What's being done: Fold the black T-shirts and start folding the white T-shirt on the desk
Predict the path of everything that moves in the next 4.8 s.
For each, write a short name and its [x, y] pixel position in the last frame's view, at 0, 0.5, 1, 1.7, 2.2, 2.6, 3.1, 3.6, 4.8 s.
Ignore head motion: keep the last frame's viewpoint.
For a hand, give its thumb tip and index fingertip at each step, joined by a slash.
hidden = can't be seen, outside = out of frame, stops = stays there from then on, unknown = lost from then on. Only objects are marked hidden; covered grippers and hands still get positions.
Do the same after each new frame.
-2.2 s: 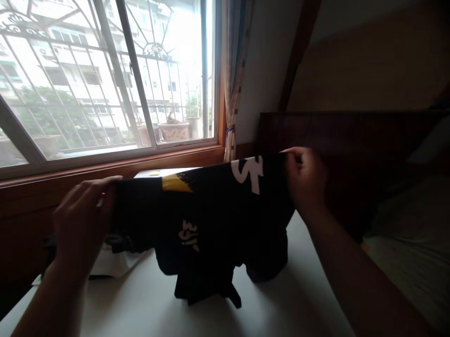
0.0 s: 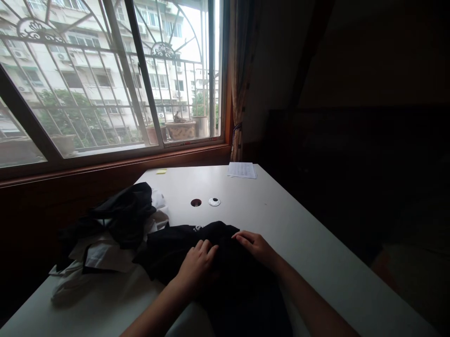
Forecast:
black T-shirt with yellow and white print: [214, 264] [154, 220] [116, 226] [117, 228] [110, 230] stops
left hand: [215, 272]/[219, 250] [125, 196]/[130, 189] [118, 202]/[112, 198] [128, 208]/[125, 198] [188, 232]/[187, 240] [193, 249]/[190, 254] [187, 253]/[186, 253] stops
right hand: [239, 237]/[234, 240] [263, 221]/[257, 227] [247, 233]/[245, 241] [245, 238]/[243, 245] [244, 238]/[242, 244] [242, 239]/[240, 246] [242, 240]/[240, 246] [242, 242]/[241, 245] [243, 246]/[244, 248]

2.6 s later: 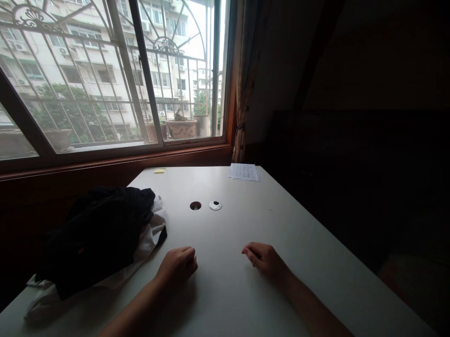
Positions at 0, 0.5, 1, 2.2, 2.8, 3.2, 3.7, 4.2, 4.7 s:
left hand: [191, 259]/[187, 266] [184, 264]/[183, 264] [184, 264]/[183, 265] [184, 264]/[182, 265] [184, 264]/[182, 264] [184, 264]/[182, 264] [184, 264]/[183, 266] [184, 262]/[183, 267] [154, 234]/[154, 218]
right hand: [246, 250]/[244, 257] [246, 251]/[244, 258] [246, 253]/[245, 256] [247, 258]/[248, 259] [246, 257]/[251, 263] [246, 257]/[246, 258] [247, 259]/[246, 260] [248, 260]/[247, 261] [244, 258]/[252, 265]

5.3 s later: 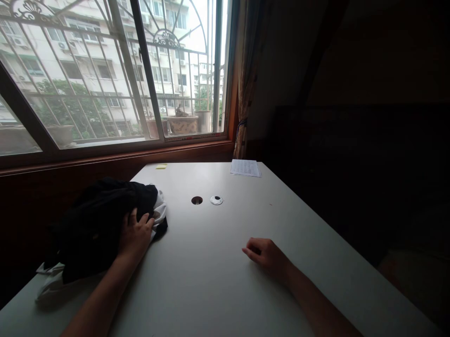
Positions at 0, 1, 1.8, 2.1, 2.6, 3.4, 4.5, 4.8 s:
left hand: [150, 226]/[155, 222] [166, 232]/[173, 227] unknown
right hand: [244, 250]/[252, 256] [245, 248]/[253, 256] [244, 248]/[252, 255] [244, 247]/[252, 255] [248, 243]/[249, 245] [213, 278]/[208, 240] stops

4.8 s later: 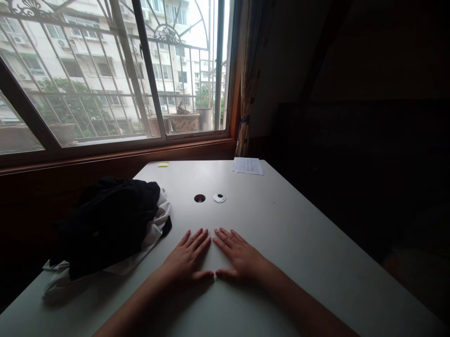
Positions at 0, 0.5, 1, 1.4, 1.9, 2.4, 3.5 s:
black T-shirt with yellow and white print: [107, 225] [107, 225] [107, 225] [107, 225] [107, 225] [116, 226] [212, 252]

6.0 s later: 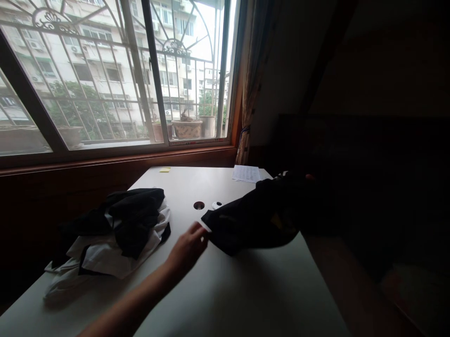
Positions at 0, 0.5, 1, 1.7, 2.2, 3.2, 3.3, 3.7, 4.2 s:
black T-shirt with yellow and white print: [264, 215] [242, 248] [243, 269] hidden hidden [216, 270] [219, 265] [211, 262] [211, 266]
left hand: [205, 237]/[208, 240] [172, 289]/[183, 289] [203, 258]/[209, 245] unknown

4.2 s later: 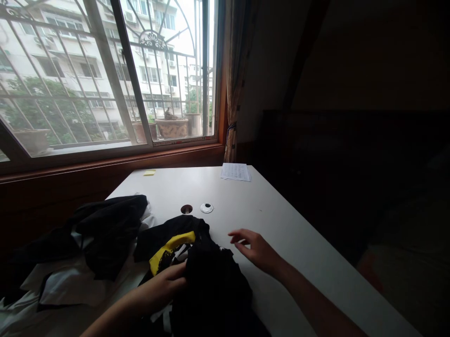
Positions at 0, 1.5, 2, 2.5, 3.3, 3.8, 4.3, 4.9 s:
black T-shirt with yellow and white print: [197, 281] [257, 295] [233, 310] [231, 239] [183, 235] [202, 246] [216, 284] [217, 281]
left hand: [193, 282]/[206, 269] [203, 330]/[212, 303] [141, 319]/[146, 305] [100, 151]/[105, 145] [141, 288]/[157, 262] [158, 300]/[171, 301] outside/[199, 320] outside/[197, 322]
right hand: [235, 247]/[227, 239] [323, 243]/[314, 241] [338, 290]/[317, 263] unknown

